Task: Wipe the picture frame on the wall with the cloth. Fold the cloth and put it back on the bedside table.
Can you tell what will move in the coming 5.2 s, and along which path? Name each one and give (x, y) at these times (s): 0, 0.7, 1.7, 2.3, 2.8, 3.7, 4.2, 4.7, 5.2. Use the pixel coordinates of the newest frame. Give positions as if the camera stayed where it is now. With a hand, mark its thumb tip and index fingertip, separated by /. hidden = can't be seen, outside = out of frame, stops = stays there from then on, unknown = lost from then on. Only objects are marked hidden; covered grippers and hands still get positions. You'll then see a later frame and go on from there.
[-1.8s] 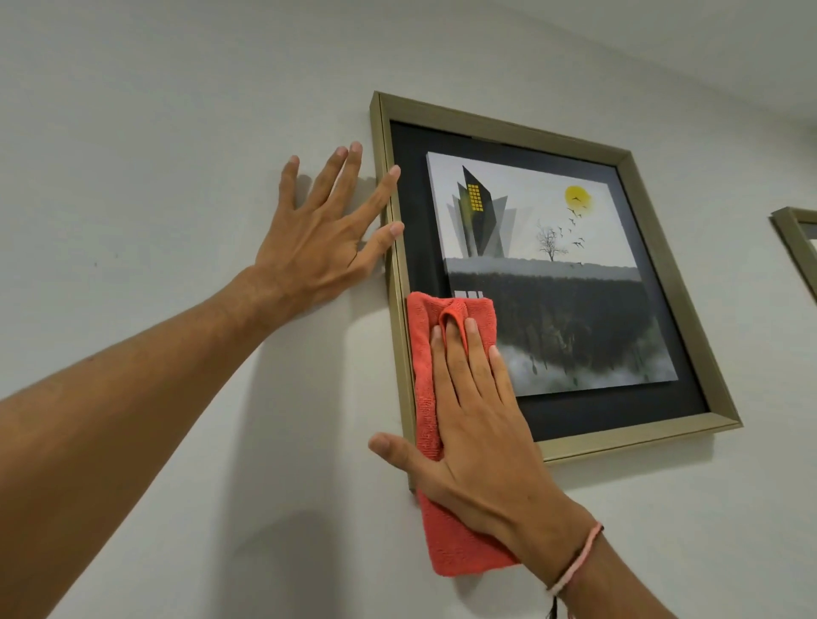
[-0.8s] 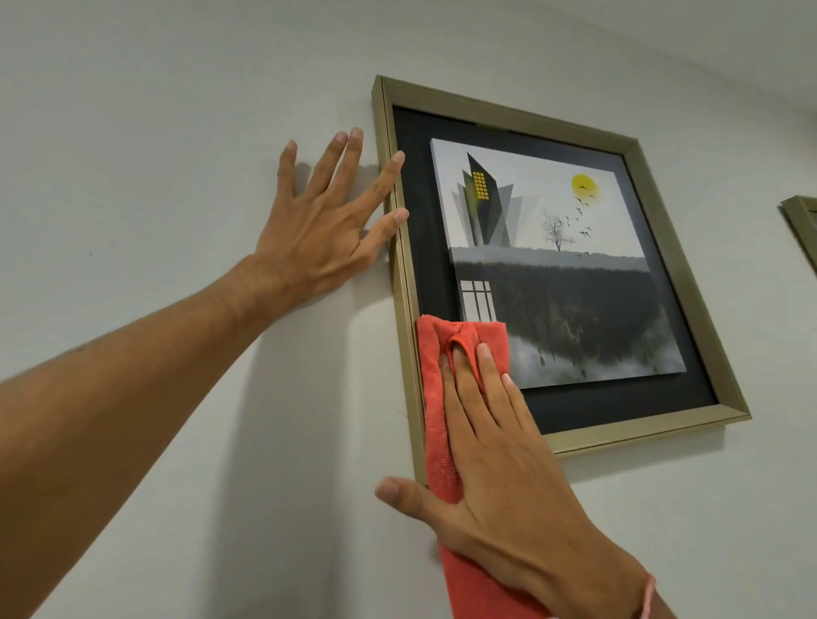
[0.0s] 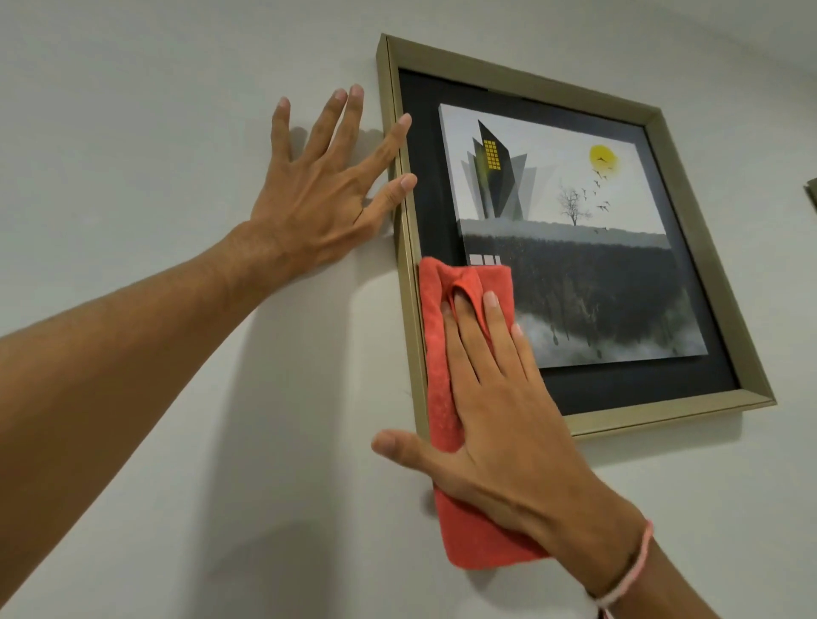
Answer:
red cloth: (472, 416) (455, 295) (461, 322) (487, 501) (560, 520) (598, 501) outside hidden hidden
left hand: (404, 179)/(400, 107) (405, 185)/(400, 108) (405, 186)/(400, 107) (404, 183)/(398, 108) (405, 183)/(401, 109) (446, 265)/(395, 189) unknown
right hand: (377, 444)/(457, 291) (369, 294)/(438, 194) (372, 311)/(442, 210) (406, 537)/(465, 360) (511, 507)/(528, 382) (551, 388)/(561, 372) outside unknown

